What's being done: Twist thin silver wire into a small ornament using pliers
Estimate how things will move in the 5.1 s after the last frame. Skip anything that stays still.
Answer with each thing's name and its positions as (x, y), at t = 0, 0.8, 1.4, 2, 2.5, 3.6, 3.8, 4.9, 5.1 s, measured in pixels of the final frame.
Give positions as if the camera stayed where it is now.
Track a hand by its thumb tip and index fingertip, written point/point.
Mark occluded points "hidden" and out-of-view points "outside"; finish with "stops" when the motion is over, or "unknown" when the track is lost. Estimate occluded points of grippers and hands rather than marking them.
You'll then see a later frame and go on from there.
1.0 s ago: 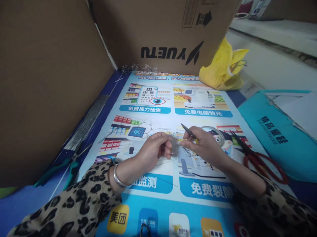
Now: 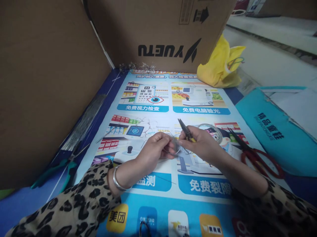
yellow-handled needle-nose pliers: (188, 134) (184, 140) (185, 135) (178, 125) (168, 122) (169, 126) stops
thin silver wire ornament: (175, 144) (176, 149) (173, 150) (168, 136) (149, 124) (154, 131) stops
left hand: (170, 137)/(169, 141) (179, 150)/(174, 151) (178, 149)/(176, 155) (167, 133)/(167, 136) (151, 117)/(153, 117) (154, 125)/(154, 127) stops
right hand: (180, 141)/(182, 139) (177, 150)/(178, 146) (176, 143)/(179, 144) (171, 128)/(171, 130) (164, 124)/(169, 124) (171, 126)/(173, 127) (173, 126)/(172, 127) (168, 129)/(171, 129) (166, 129)/(170, 131)

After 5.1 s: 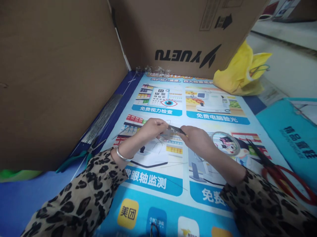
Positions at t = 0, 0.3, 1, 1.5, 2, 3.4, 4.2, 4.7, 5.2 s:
right hand: (179, 133)/(182, 135) (179, 132)/(183, 134) (183, 131)/(185, 131) (183, 133)/(185, 133) (179, 133)/(182, 135) (187, 129)/(187, 131) (187, 129)/(186, 131) (182, 131)/(184, 132) (188, 128)/(186, 130)

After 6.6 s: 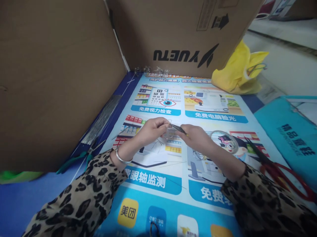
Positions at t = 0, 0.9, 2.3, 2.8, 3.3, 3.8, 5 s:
right hand: (177, 132)/(181, 135) (183, 129)/(183, 128) (177, 131)/(180, 135) (177, 133)/(181, 136) (179, 133)/(183, 135) (179, 137)/(185, 143) (185, 131)/(187, 132)

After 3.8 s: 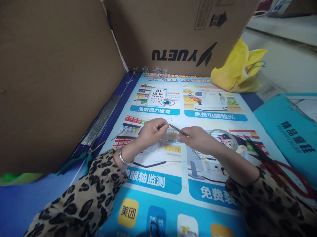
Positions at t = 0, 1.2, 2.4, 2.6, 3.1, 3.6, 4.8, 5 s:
left hand: (166, 126)/(167, 131) (168, 122)/(169, 126) (169, 125)/(167, 129) (169, 125)/(168, 129) (165, 119)/(168, 122) (168, 121)/(172, 121) (167, 123)/(170, 124) (166, 125)/(170, 126)
right hand: (178, 136)/(184, 142) (184, 130)/(186, 131) (185, 130)/(187, 131) (187, 129)/(187, 131) (178, 131)/(183, 137) (173, 135)/(177, 147) (176, 137)/(180, 148) (174, 138)/(182, 147)

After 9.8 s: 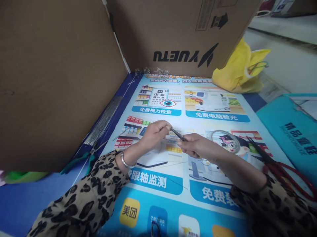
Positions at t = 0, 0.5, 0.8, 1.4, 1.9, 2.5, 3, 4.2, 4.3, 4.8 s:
yellow-handled needle-nose pliers: (183, 138) (184, 136) (183, 136) (190, 128) (188, 131) (188, 129) (181, 140) (181, 140) (182, 139) (186, 135)
thin silver wire ornament: (170, 134) (173, 132) (173, 131) (179, 136) (179, 142) (175, 135) (169, 133) (168, 139) (168, 139) (170, 141)
left hand: (169, 128)/(171, 132) (171, 124)/(175, 126) (173, 126)/(175, 126) (177, 135)/(178, 136) (181, 142)/(177, 140) (175, 128)/(172, 134) (169, 124)/(167, 127) (173, 126)/(171, 133) (172, 124)/(169, 131) (172, 123)/(171, 131)
right hand: (175, 142)/(185, 149) (177, 138)/(186, 148) (177, 138)/(183, 152) (182, 133)/(181, 133) (180, 136)/(181, 138) (179, 133)/(180, 136) (182, 139)/(181, 152) (180, 143)/(187, 154) (180, 142)/(187, 152) (185, 138)/(192, 137)

